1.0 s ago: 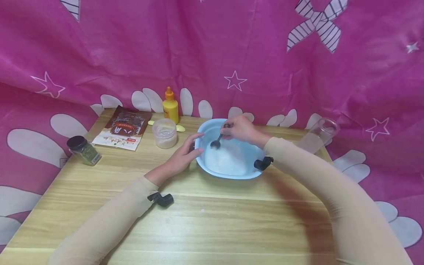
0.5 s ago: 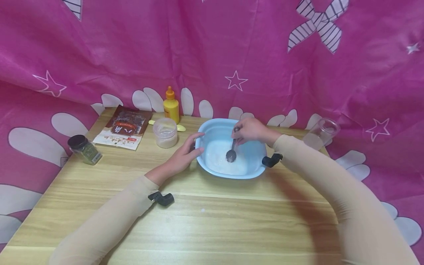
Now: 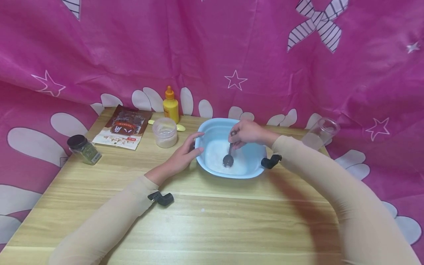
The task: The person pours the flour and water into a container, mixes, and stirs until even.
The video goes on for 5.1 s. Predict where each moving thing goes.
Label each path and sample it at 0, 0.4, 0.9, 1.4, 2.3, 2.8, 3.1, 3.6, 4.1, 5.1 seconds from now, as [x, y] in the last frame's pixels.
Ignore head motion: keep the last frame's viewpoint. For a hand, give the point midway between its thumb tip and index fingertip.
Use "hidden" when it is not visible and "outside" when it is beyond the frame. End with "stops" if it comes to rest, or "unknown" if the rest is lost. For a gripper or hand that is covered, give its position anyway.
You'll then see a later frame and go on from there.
metal spoon: [230, 151] [227, 144] [229, 144] [228, 139] [224, 153] [233, 135] [220, 138] [235, 154] [237, 134] [236, 157]
right hand: [225, 140] [225, 135] [227, 135] [227, 131] [221, 143] [230, 127] [218, 130] [231, 143] [232, 126] [229, 149]

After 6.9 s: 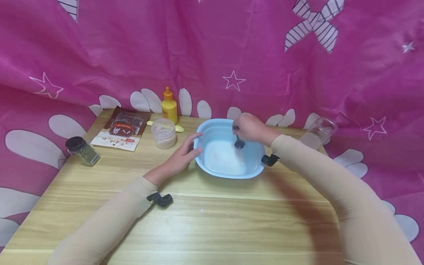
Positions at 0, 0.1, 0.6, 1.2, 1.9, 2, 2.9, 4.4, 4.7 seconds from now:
metal spoon: [239, 138] [234, 135] [214, 149] [240, 146] [216, 139] [213, 143] [228, 133] [233, 150] [229, 144]
right hand: [230, 133] [227, 130] [212, 143] [232, 138] [213, 134] [211, 138] [223, 127] [227, 139] [224, 136]

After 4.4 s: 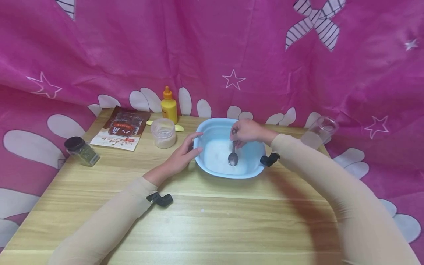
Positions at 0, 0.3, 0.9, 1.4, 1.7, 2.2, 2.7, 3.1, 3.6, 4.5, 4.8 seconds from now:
metal spoon: [233, 149] [229, 144] [236, 142] [239, 146] [231, 142] [238, 138] [240, 146] [234, 135] [214, 146] [215, 138] [224, 137]
right hand: [227, 139] [224, 135] [228, 134] [230, 137] [226, 134] [229, 131] [230, 138] [225, 127] [210, 139] [212, 137] [220, 138]

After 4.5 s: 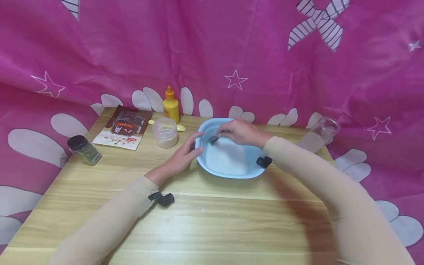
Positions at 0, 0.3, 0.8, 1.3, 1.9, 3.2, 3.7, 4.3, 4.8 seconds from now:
metal spoon: [217, 138] [226, 137] [238, 154] [222, 137] [228, 143] [228, 145] [225, 145] [230, 142] [231, 139]
right hand: [214, 137] [222, 138] [227, 149] [220, 132] [224, 136] [225, 137] [222, 137] [226, 134] [226, 132]

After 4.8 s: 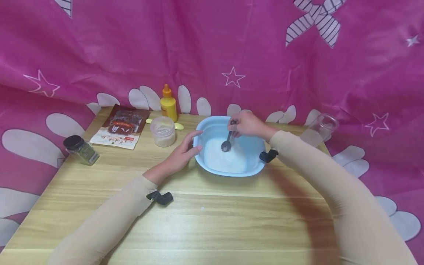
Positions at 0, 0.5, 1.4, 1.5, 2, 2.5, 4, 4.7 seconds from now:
metal spoon: [229, 138] [231, 151] [233, 140] [235, 143] [238, 137] [225, 146] [219, 155] [226, 131]
right hand: [224, 130] [225, 140] [228, 132] [227, 134] [233, 128] [220, 137] [213, 146] [222, 126]

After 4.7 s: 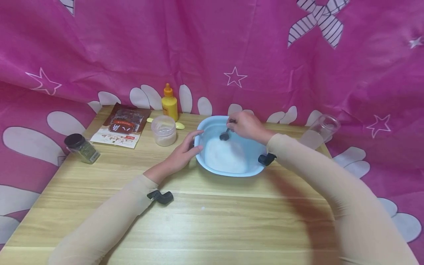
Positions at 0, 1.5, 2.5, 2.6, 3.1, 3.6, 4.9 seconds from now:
metal spoon: [227, 131] [217, 140] [224, 133] [218, 137] [235, 153] [230, 133] [232, 132]
right hand: [223, 126] [215, 133] [219, 130] [216, 134] [227, 144] [224, 129] [226, 127]

